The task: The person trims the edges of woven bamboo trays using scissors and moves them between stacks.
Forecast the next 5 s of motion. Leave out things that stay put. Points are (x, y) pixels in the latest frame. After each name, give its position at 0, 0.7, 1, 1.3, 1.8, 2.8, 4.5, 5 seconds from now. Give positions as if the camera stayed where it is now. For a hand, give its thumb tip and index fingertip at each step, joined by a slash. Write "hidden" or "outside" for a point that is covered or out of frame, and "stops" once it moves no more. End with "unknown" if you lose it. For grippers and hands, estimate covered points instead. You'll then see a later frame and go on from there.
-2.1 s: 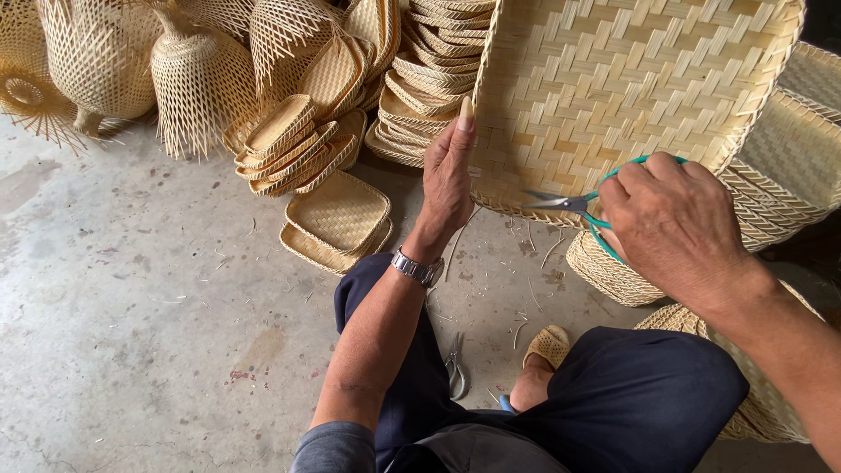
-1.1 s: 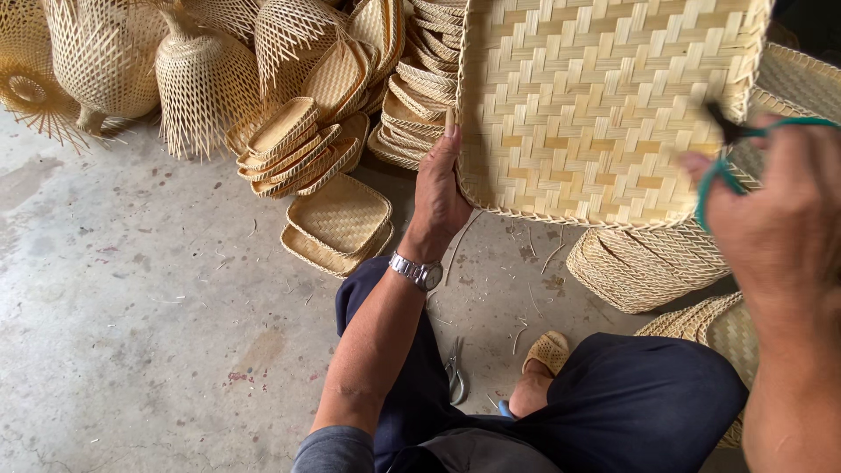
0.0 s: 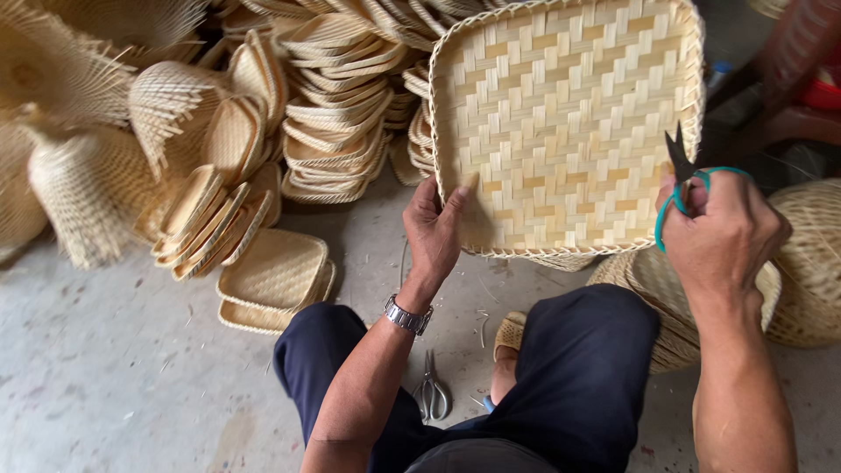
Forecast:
green-handled scissors: (685, 177) outside (818, 323) (800, 327) (807, 328) (501, 269) hidden hidden
woven bamboo tray: (565, 129) (835, 265) (755, 263) (737, 272) (727, 279) stops
woven bamboo tray: (273, 269) (273, 269) (273, 269) (273, 269) (273, 269) (290, 259) (445, 263) (445, 263)
pair of woven bamboo trays: (269, 315) (269, 315) (269, 315) (269, 315) (269, 315) (307, 296) (425, 314) (425, 314)
left hand: (467, 185)/(464, 172) (470, 248)/(462, 226) (464, 257)/(456, 237) (462, 260)/(455, 240) (461, 260)/(454, 239) (285, 284)/(253, 299) (233, 258)/(237, 276) (223, 238)/(228, 264)
right hand: (677, 184)/(699, 205) outside (807, 320)/(810, 330) (788, 323)/(794, 331) (792, 318)/(807, 334) (501, 281)/(519, 267) unknown

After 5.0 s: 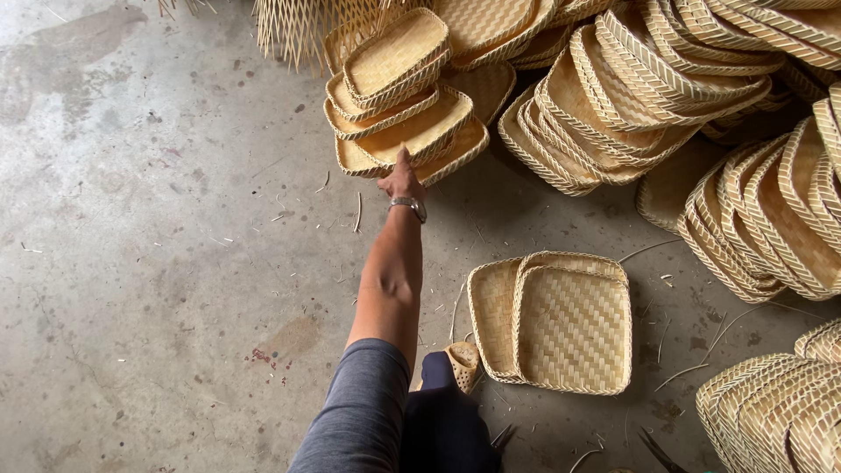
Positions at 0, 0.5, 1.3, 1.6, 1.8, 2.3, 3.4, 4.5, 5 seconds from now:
woven bamboo tray: (420, 130) (410, 168) (470, 291) (678, 231) outside outside outside outside outside
bunch of woven bamboo trays: (414, 146) (405, 186) outside stops
left hand: (398, 147)/(383, 171) (394, 224)/(383, 211) (406, 331)/(413, 316) (481, 291)/(495, 264) (617, 367)/(642, 340) outside (738, 396)/(756, 352) (763, 429)/(779, 395) (787, 468)/(820, 426)

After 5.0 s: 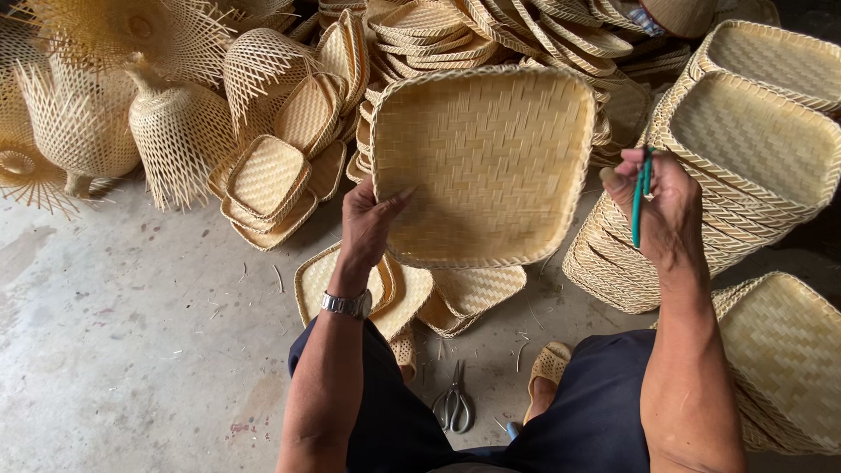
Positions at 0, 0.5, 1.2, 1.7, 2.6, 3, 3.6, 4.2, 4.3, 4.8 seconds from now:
green-handled scissors: (644, 177) (620, 201) (628, 211) (608, 210) (517, 247) (517, 233) (505, 234) (577, 194) (584, 192) (634, 179)
woven bamboo tray: (481, 167) (479, 188) (467, 196) (474, 234) (471, 201) (451, 197) (456, 203) (455, 150) (476, 147) (518, 150)
left hand: (408, 191)/(408, 174) (396, 199)/(398, 187) (386, 204)/(389, 187) (403, 214)/(409, 199) (428, 176)/(453, 185) (419, 185)/(436, 191) (426, 184)/(442, 194) (481, 229)/(477, 210) (484, 240)/(489, 205) (416, 186)/(390, 160)
right hand: (604, 179)/(623, 163) (590, 216)/(628, 221) (601, 231)/(636, 234) (581, 242)/(586, 221) (516, 238)/(529, 222) (502, 260)/(541, 234) (512, 256)/(530, 243) (551, 203)/(550, 199) (557, 197)/(560, 205) (599, 188)/(596, 190)

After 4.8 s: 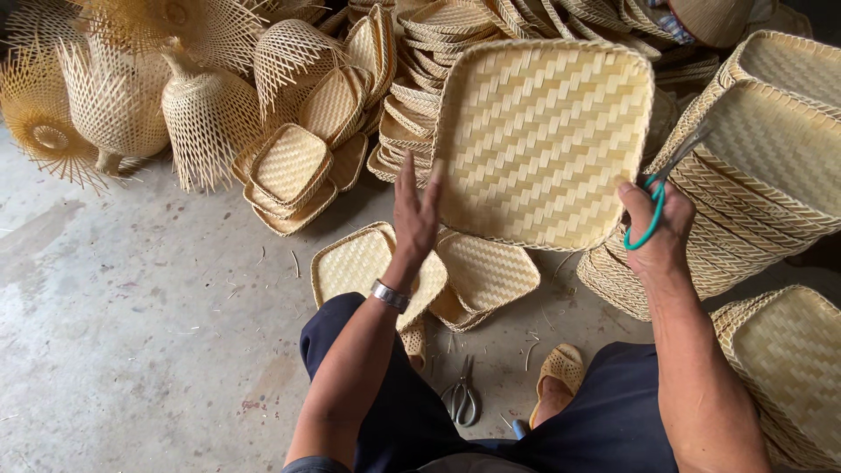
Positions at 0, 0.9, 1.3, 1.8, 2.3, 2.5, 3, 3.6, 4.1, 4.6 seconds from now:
green-handled scissors: (661, 180) (669, 187) (622, 156) (617, 156) (590, 185) (594, 190) (675, 170) (648, 212) (704, 187) outside
woven bamboo tray: (543, 145) (554, 134) (523, 159) (519, 162) (490, 168) (486, 159) (501, 155) (539, 134) (588, 123) outside
left hand: (437, 175)/(412, 149) (426, 169)/(448, 162) (449, 188)/(448, 183) (456, 193)/(453, 172) (460, 203)/(459, 175) (470, 212)/(470, 180) (424, 176)/(423, 165) (425, 176)/(439, 172) (460, 172)/(473, 166) (498, 220)/(497, 226)
right hand: (624, 188)/(620, 189) (631, 193)/(657, 204) (589, 186)/(647, 172) (594, 177)/(647, 187) (573, 220)/(620, 191) (579, 228)/(632, 206) (626, 186)/(683, 184) (622, 209)/(638, 220) (691, 195)/(703, 216) outside

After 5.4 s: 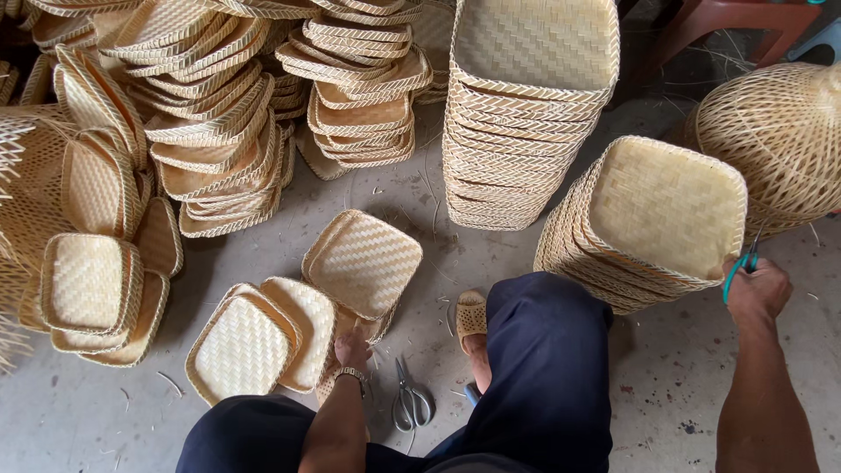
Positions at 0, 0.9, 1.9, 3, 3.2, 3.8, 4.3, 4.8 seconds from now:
green-handled scissors: (746, 261) (512, 266) (447, 274) (412, 148) (388, 193) (430, 126) (431, 136) (405, 160)
woven bamboo tray: (668, 210) (637, 218) stops
woven bamboo tray: (364, 263) (367, 263) (350, 232) (278, 132) (317, 122) (303, 143) (289, 134) (215, 135)
left hand: (359, 313)/(361, 321) (382, 302)/(376, 309) (343, 276)/(351, 286) (133, 301)/(141, 256) outside/(32, 300) (52, 297)/(94, 249) (171, 278)/(160, 233) (116, 282)/(102, 246)
right hand: (718, 245)/(727, 260) (498, 276)/(523, 266) (442, 288)/(463, 277) (381, 155)/(417, 164) (378, 185)/(388, 190) (396, 155)/(431, 169) (393, 163)/(414, 168) (385, 169)/(380, 174)

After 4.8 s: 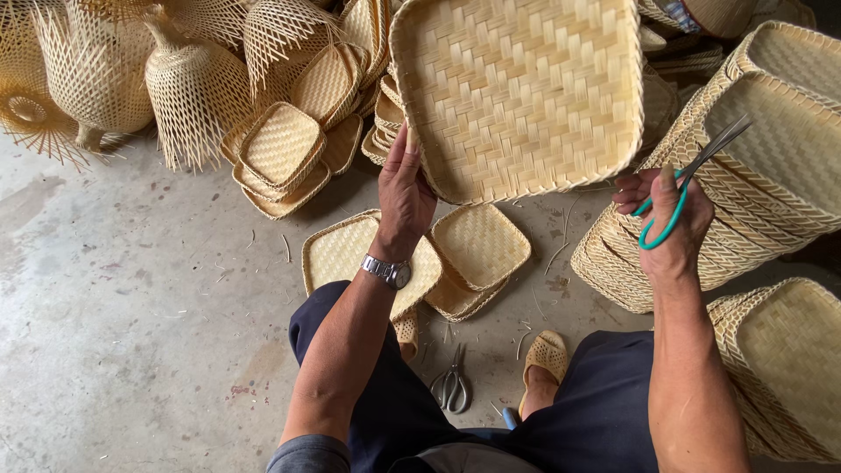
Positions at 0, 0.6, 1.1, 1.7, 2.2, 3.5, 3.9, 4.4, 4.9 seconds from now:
green-handled scissors: (683, 177) (668, 176) (668, 183) (633, 179) (630, 178) (730, 193) (709, 228) (681, 243) (674, 193)
woven bamboo tray: (516, 89) (517, 89) (514, 87) (514, 95) (516, 102) (571, 185) (591, 153) (580, 165) (554, 176)
left hand: (412, 146)/(413, 120) (413, 149)/(413, 121) (412, 149)/(412, 120) (413, 156)/(414, 137) (415, 156)/(417, 140) (410, 151)/(425, 144) (481, 178)/(482, 144) (480, 180)/(479, 157) (458, 171)/(460, 154)
right hand: (668, 175)/(644, 178) (620, 179)/(625, 171) (618, 187)/(628, 177) (618, 186)/(651, 191) (627, 188)/(645, 207) (697, 195)/(701, 206) (700, 229)/(706, 248) (667, 241)/(687, 264) (640, 226)/(704, 203)

